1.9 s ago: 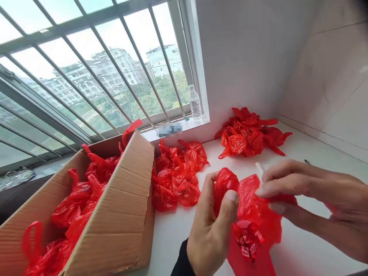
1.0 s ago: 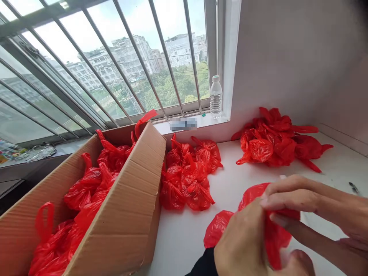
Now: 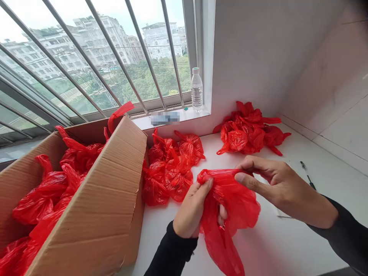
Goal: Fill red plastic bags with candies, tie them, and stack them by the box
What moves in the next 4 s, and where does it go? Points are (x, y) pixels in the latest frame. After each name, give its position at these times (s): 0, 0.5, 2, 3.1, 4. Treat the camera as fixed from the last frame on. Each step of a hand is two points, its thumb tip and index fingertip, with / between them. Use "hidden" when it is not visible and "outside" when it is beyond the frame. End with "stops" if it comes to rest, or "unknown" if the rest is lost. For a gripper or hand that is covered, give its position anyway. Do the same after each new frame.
red plastic bag of candies: (229, 209) (231, 215) (226, 214) (221, 209) (215, 205)
left hand: (214, 177)/(222, 204) (221, 183)/(228, 186) (220, 195)/(222, 187) (176, 218)/(180, 223) (213, 204)/(203, 196)
right hand: (234, 177)/(238, 181) (231, 182)/(226, 175) (233, 201)/(212, 171) (251, 196)/(257, 203) (227, 211)/(217, 193)

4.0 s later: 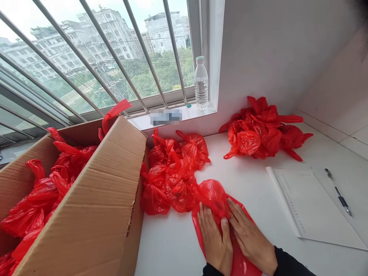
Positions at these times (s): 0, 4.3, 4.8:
red plastic bag of candies: (221, 219) (186, 191) (186, 191)
red plastic bag of candies: (247, 143) (249, 152) (252, 257)
left hand: (219, 218)/(207, 205) (221, 237)/(224, 229) (235, 251)/(229, 239)
right hand: (235, 225)/(224, 206) (254, 150)/(255, 148) outside

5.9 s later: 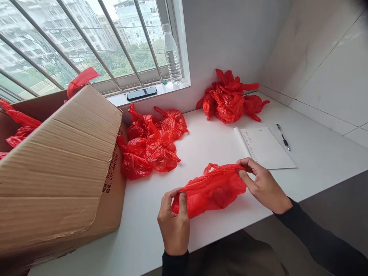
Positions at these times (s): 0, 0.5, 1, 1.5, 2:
red plastic bag of candies: (212, 190) (211, 190) (208, 181) (204, 180) (207, 188)
left hand: (184, 193)/(185, 193) (171, 190)/(173, 189) (194, 199)/(170, 181) (199, 184)/(178, 170) (204, 185)/(200, 181)
right hand: (237, 170)/(235, 170) (250, 161)/(247, 159) (209, 196)/(195, 188) (215, 188)/(212, 195) (224, 203)/(214, 209)

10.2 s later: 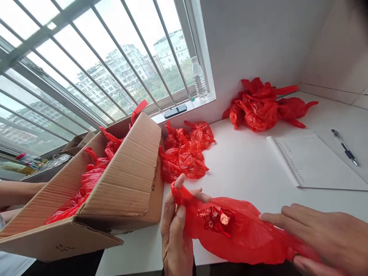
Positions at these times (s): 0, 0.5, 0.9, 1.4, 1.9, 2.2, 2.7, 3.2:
red plastic bag of candies: (233, 230) (246, 214) (234, 208) (238, 218) (234, 212) (235, 206) (243, 214) (227, 206)
left hand: (178, 203)/(180, 184) (183, 186)/(178, 173) (163, 185)/(170, 179) (257, 209)/(246, 199) (214, 180)/(232, 191) (243, 210)/(237, 216) (219, 196)/(226, 178) (190, 202)/(198, 199)

